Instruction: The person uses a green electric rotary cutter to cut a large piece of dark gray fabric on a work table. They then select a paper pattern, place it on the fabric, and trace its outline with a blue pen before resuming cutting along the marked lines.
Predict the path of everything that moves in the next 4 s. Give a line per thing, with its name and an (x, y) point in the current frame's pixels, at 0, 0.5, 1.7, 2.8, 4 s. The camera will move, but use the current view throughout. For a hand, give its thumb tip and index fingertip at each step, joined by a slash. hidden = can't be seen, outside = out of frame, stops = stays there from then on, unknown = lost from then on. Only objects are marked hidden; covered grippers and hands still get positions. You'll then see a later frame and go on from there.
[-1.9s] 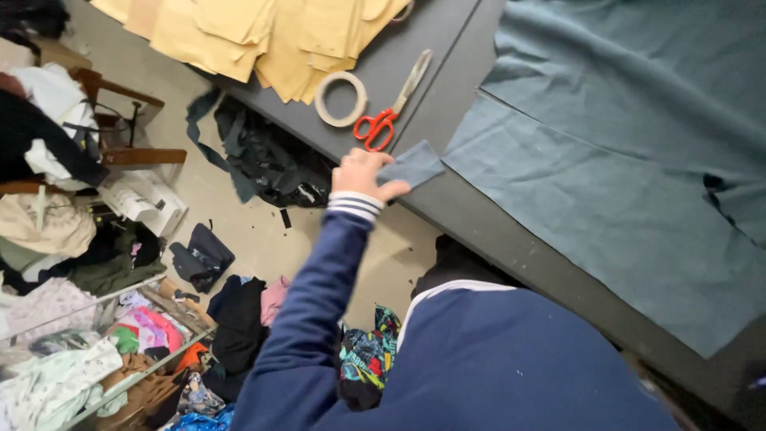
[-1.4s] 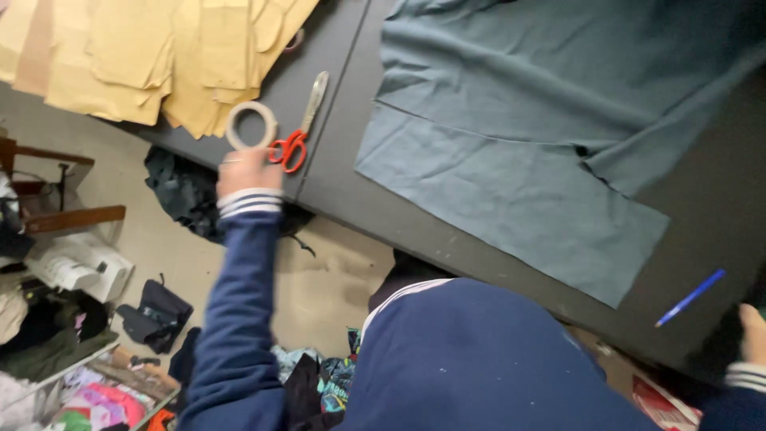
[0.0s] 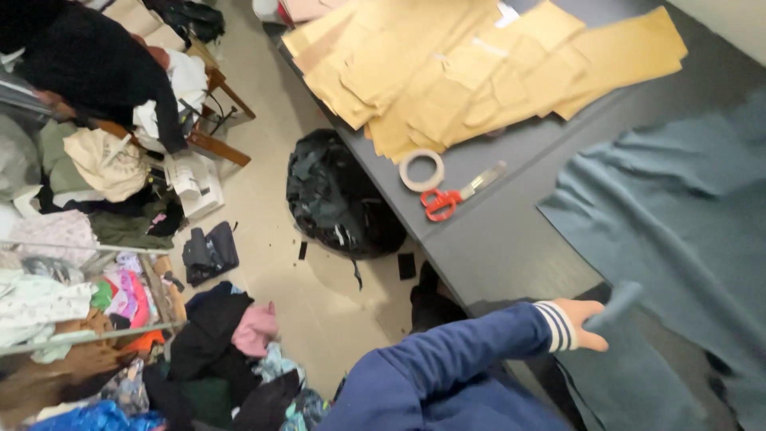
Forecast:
blue pen: hidden hidden (478, 70) (460, 96) (453, 30)
cut gray fabric panel: (622, 365) (521, 115) (414, 2) stops
stack of pink paper patterns: (314, 10) (314, 10) (314, 10) outside outside
left hand: (605, 345)/(600, 306) (529, 169)/(555, 158) (409, 98)/(412, 89) (360, 34)/(336, 13) (365, 30)/(347, 8)

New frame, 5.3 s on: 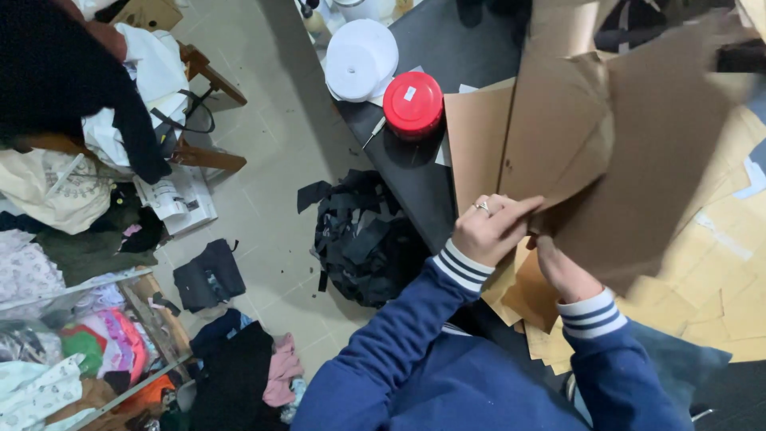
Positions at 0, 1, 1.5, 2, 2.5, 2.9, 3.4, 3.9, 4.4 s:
blue pen: (476, 204) (559, 253) (602, 279) (604, 283) hidden hidden hidden hidden hidden
stack of pink paper patterns: (592, 156) (448, 101) stops
long brown paper pattern strip: (533, 293) (563, 137) (554, 140) stops
bunch of assorted yellow paper patterns: (712, 251) (712, 251) (712, 251) (712, 251) outside outside (740, 284) (725, 295) (735, 272)
left hand: (512, 212)/(522, 189) (506, 214)/(503, 147) (515, 244)/(519, 227) (538, 252)/(532, 225) (524, 216)/(517, 183) (542, 220)/(532, 198) (591, 269)/(604, 249) (553, 221)/(538, 196) (591, 298)/(606, 261)
right hand: (539, 231)/(534, 221) (534, 272)/(531, 249) (581, 286)/(588, 279) (582, 286)/(589, 282) (667, 323)/(705, 305) (669, 329)/(706, 299) (682, 311)/(704, 294) (693, 331)/(712, 311) (685, 314)/(690, 303)

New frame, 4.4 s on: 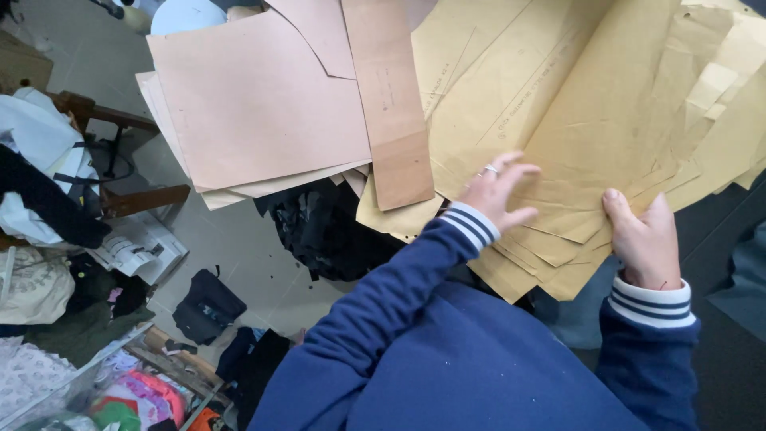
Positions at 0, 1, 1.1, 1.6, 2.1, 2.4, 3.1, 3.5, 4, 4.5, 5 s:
blue pen: hidden hidden hidden (462, 208) (691, 233) (670, 243) hidden hidden hidden hidden hidden
cut gray fabric panel: (580, 314) (580, 314) (580, 314) (580, 314) (601, 280) (592, 272) hidden hidden hidden hidden hidden
yellow trouser-leg paper pattern: hidden hidden hidden hidden hidden hidden outside (750, 266) (749, 268) (741, 273) (734, 263)
bunch of assorted yellow paper patterns: (610, 144) (614, 141) (617, 137) (671, 142) (671, 142) (671, 142) (650, 162) (596, 159) stops
stack of long yellow paper patterns: (461, 72) (461, 72) (474, 69) (455, 131) (452, 109) stops
left hand: (529, 211)/(528, 170) (483, 186)/(495, 143) (455, 187)/(457, 131) (391, 145)/(376, 114) (514, 201)/(505, 171) (535, 188)/(519, 157) (579, 271)/(602, 196) (535, 200)/(542, 160) (530, 204)/(527, 180) (551, 213)/(553, 171) (586, 264)/(593, 224)
right hand: (610, 191)/(615, 176) (602, 199)/(605, 193) (596, 202)/(595, 197) (459, 220)/(453, 188) (648, 239)/(679, 220) (638, 250)/(652, 242) (711, 277)/(738, 249) (718, 285)/(751, 256) (759, 290)/(761, 254) outside/(759, 252) outside/(764, 255)

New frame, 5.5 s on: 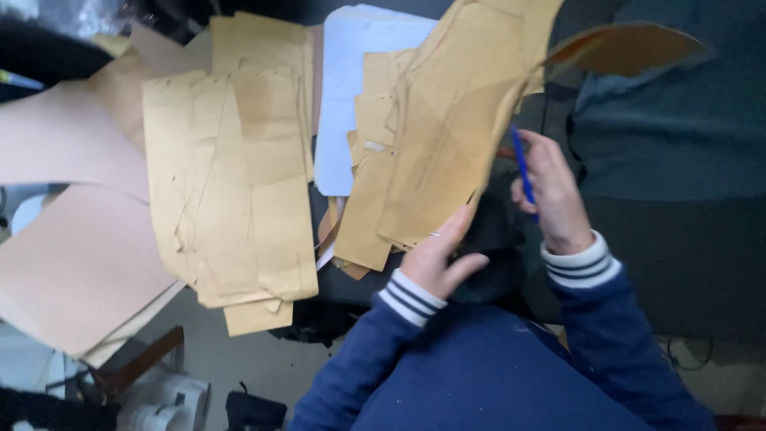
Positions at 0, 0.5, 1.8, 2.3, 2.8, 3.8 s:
blue pen: (523, 170) (586, 195) hidden hidden outside outside
large dark gray fabric: (670, 120) (670, 120) outside outside (688, 241) (731, 205)
yellow trouser-leg paper pattern: (509, 126) (372, 28) outside stops
left hand: (481, 263)/(465, 210) (332, 157)/(320, 129) outside outside (589, 333)/(566, 311) (637, 137)/(603, 118)
right hand: (544, 145)/(519, 135) (576, 195)/(562, 202) unknown

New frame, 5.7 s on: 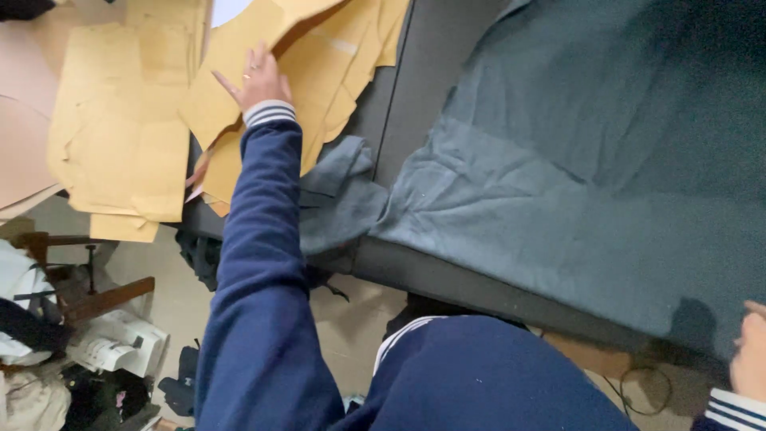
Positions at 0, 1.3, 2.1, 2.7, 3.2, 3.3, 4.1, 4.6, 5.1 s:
blue pen: hidden (708, 323) (739, 297) (426, 190) (458, 155) (467, 170) (568, 195) (661, 268) outside
yellow trouser-leg paper pattern: (245, 60) (543, 238) stops
left hand: (281, 78)/(271, 58) (478, 288)/(498, 284) (477, 266)/(479, 229) (447, 251)/(421, 214) (444, 246)/(420, 208) (447, 235)/(425, 197) (489, 225)/(487, 190) (548, 263)/(536, 190) (632, 296)/(668, 266)
right hand: (754, 315)/(753, 314) (685, 307)/(690, 303) (749, 290)/(714, 289) (415, 198)/(415, 196) (445, 157)/(448, 154) (455, 170)/(454, 167) (554, 189)/(558, 185) (645, 257)/(646, 256) (763, 317)/outside

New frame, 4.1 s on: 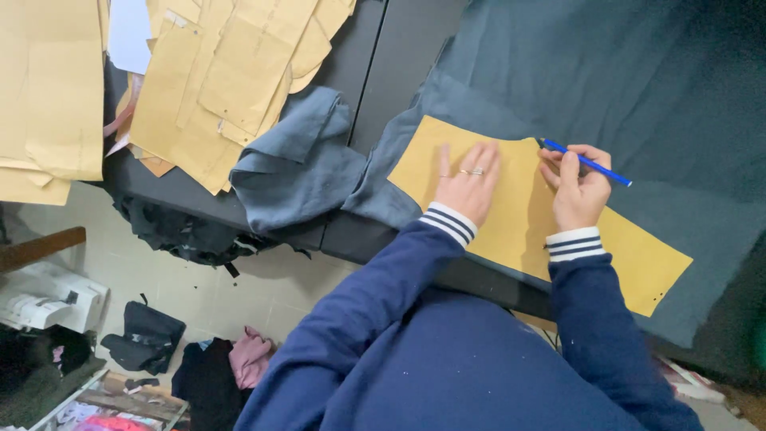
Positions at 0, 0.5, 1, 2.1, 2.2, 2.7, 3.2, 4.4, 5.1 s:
blue pen: (584, 162) (656, 243) (739, 304) (578, 257) (524, 242) (614, 266) (731, 304) (491, 251) (473, 132)
left hand: (485, 189)/(491, 150) (547, 234)/(546, 153) (620, 269)/(660, 241) (478, 228)/(488, 205) (464, 228)/(474, 205) (450, 225)/(463, 205) (456, 223)/(470, 205) (428, 172)/(434, 169) (441, 214)/(444, 197)
right hand: (570, 154)/(573, 149) (643, 231)/(642, 230) (731, 290)/(736, 287) (561, 253)/(560, 247) (508, 244)/(503, 238) (595, 271)/(589, 265) (705, 303)/(699, 302) (478, 243)/(471, 237) (450, 148)/(450, 145)

